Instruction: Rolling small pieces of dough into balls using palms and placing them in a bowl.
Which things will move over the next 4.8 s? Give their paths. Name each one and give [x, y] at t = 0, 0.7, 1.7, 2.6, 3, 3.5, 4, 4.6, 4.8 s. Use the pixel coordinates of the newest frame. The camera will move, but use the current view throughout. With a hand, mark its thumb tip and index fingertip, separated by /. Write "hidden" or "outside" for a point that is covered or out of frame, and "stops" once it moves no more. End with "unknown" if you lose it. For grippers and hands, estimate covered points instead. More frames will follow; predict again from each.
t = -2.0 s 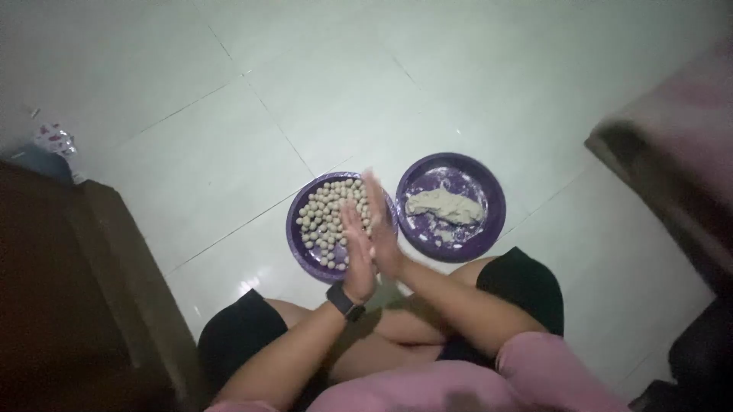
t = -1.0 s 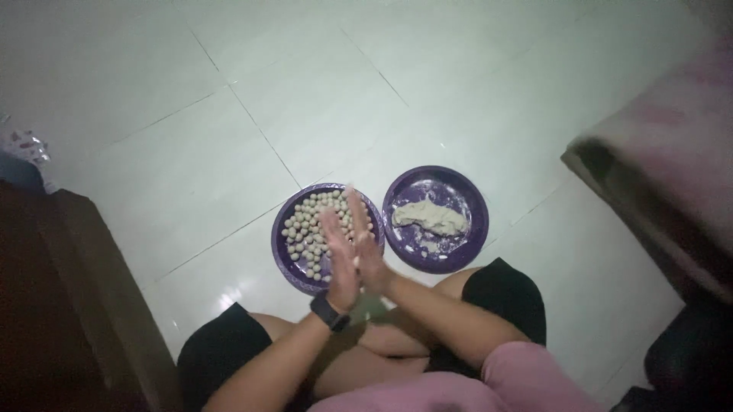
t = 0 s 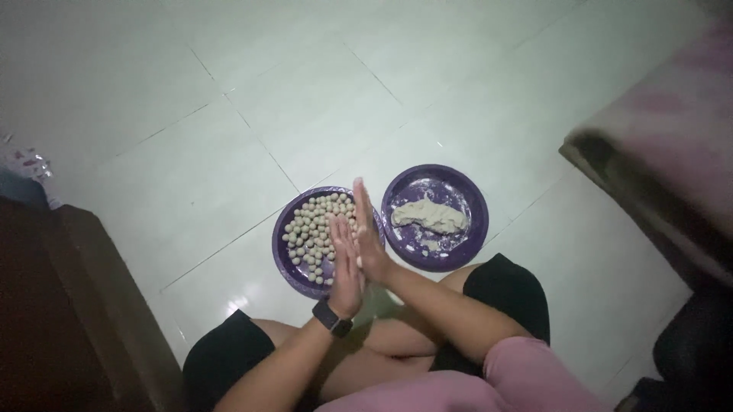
left hand: [335, 241]/[327, 217] [338, 244]/[327, 219] [306, 239]/[295, 205] [317, 238]/[301, 204] [329, 233]/[316, 205] [319, 246]/[305, 200] [336, 246]/[325, 203] [319, 242]/[302, 197] [330, 244]/[317, 204]
right hand: [364, 228]/[355, 186] [354, 233]/[344, 189] [362, 217]/[350, 184] [375, 216]/[360, 174] [363, 237]/[346, 189] [371, 249]/[346, 197] [379, 233]/[360, 181] [370, 242]/[343, 193] [369, 244]/[348, 196]

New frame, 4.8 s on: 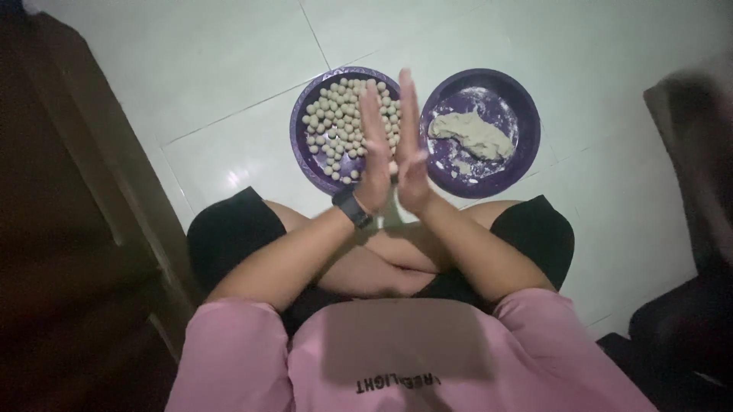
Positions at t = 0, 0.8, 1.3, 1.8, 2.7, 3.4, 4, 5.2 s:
small dough ball: [393, 167] [396, 175] [393, 138] hidden hidden hidden hidden hidden
small dough ball: hidden hidden hidden hidden hidden [468, 108] [391, 132] hidden
left hand: [369, 143]/[361, 92] [390, 148]/[399, 153] [386, 133]/[393, 133] [449, 126]/[448, 119] [464, 145]/[463, 146] [465, 115]/[469, 103] [371, 62]/[391, 57] [362, 104]/[362, 79]
right hand: [420, 154]/[408, 88] [407, 121]/[398, 118] [409, 126]/[407, 116] [492, 95]/[494, 91] [475, 152]/[477, 148] [478, 107]/[469, 104] [366, 131]/[367, 121] [418, 103]/[431, 67]

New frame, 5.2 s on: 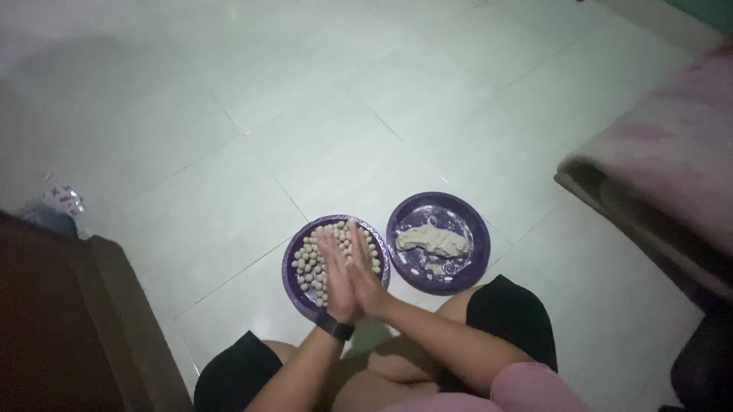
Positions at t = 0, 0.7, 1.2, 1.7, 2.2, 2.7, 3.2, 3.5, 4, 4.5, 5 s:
left hand: [322, 249]/[320, 229] [324, 253]/[327, 225] [328, 261]/[327, 229] [330, 265]/[311, 225] [332, 284]/[320, 238] [326, 277]/[315, 230] [328, 281]/[317, 230] [330, 277]/[326, 231] [329, 274]/[314, 228] [339, 276]/[327, 235] [321, 274]/[315, 229]
right hand: [364, 237]/[369, 209] [366, 255]/[358, 216] [383, 238]/[367, 206] [368, 256]/[352, 216] [377, 253]/[362, 220] [376, 268]/[362, 222] [365, 247]/[352, 213] [365, 245]/[350, 211] [355, 263]/[342, 221] [369, 251]/[355, 209] [359, 259]/[345, 216]

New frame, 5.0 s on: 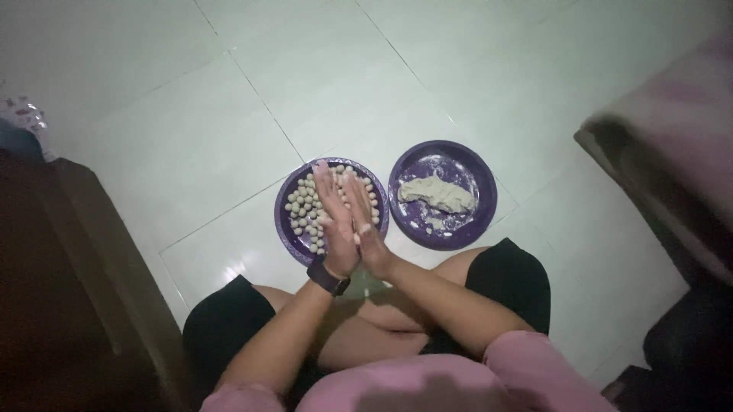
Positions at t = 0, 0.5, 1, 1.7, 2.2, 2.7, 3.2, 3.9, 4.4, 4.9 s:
left hand: [324, 222]/[319, 171] [306, 228]/[314, 181] [325, 230]/[322, 179] [324, 221]/[317, 174] [302, 224]/[315, 178] [294, 224]/[307, 181] [300, 230]/[308, 173] [306, 228]/[302, 172] [326, 235]/[318, 183] [316, 220]/[306, 174]
right hand: [367, 209]/[353, 160] [379, 213]/[356, 162] [369, 223]/[346, 172] [366, 242]/[341, 167] [357, 258]/[328, 185] [341, 238]/[319, 185] [367, 262]/[333, 190] [371, 248]/[343, 175] [377, 213]/[364, 157] [368, 233]/[341, 179]

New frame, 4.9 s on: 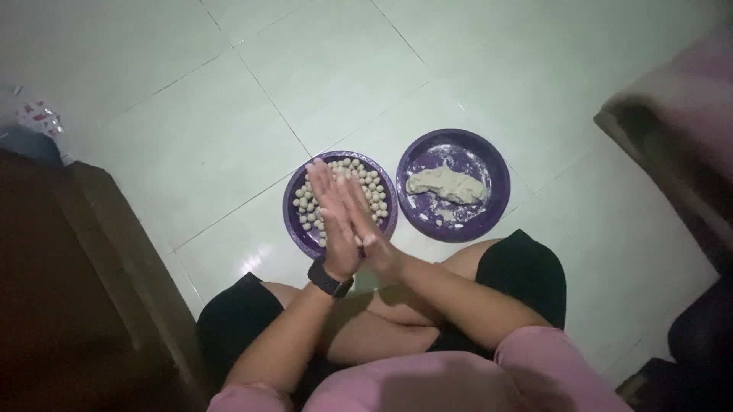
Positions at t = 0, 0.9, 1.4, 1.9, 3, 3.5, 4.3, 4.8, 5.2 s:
small dough ball: [359, 240] [375, 240] [367, 234] [372, 236] [362, 231] [374, 231] [375, 227] [375, 224] [366, 226]
left hand: [323, 216]/[313, 170] [347, 219]/[336, 179] [344, 224]/[324, 177] [335, 207]/[329, 170] [337, 222]/[323, 167] [348, 221]/[338, 173] [328, 211]/[321, 165] [347, 229]/[339, 171] [336, 217]/[332, 165]
right hand: [375, 229]/[348, 174] [397, 210]/[370, 151] [363, 230]/[353, 172] [378, 231]/[350, 173] [398, 188]/[370, 148] [397, 203]/[371, 143] [381, 223]/[357, 158] [397, 200]/[366, 142] [397, 219]/[365, 156]

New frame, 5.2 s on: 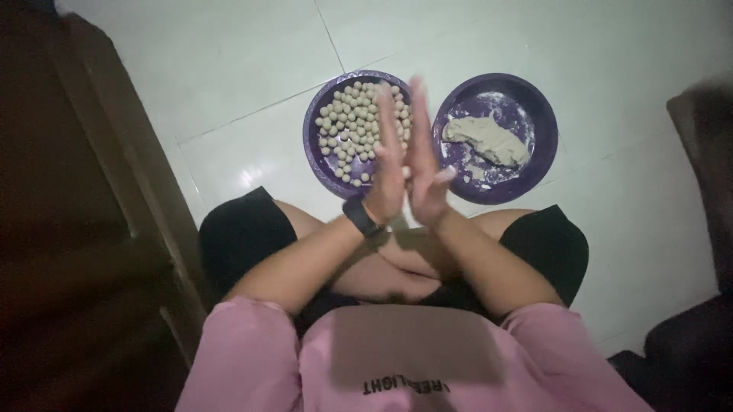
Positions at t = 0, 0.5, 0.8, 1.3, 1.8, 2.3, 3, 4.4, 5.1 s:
small dough ball: [405, 172] [408, 165] [402, 164] [394, 143] [389, 131] hidden hidden hidden hidden
small dough piece: hidden hidden hidden hidden hidden hidden hidden [461, 123] [404, 112]
left hand: [377, 153]/[381, 94] [384, 145]/[382, 99] [383, 137]/[381, 94] [394, 141]/[399, 129] [363, 122]/[379, 121] [421, 127]/[420, 124] [466, 139]/[468, 139] [459, 132]/[446, 119] [405, 114]/[402, 105]
right hand: [446, 170]/[423, 91] [441, 164]/[417, 84] [435, 169]/[411, 86] [400, 145]/[393, 98] [378, 110]/[380, 98] [493, 117]/[493, 113] [475, 156]/[477, 154] [472, 123]/[471, 119] [401, 126]/[407, 118]

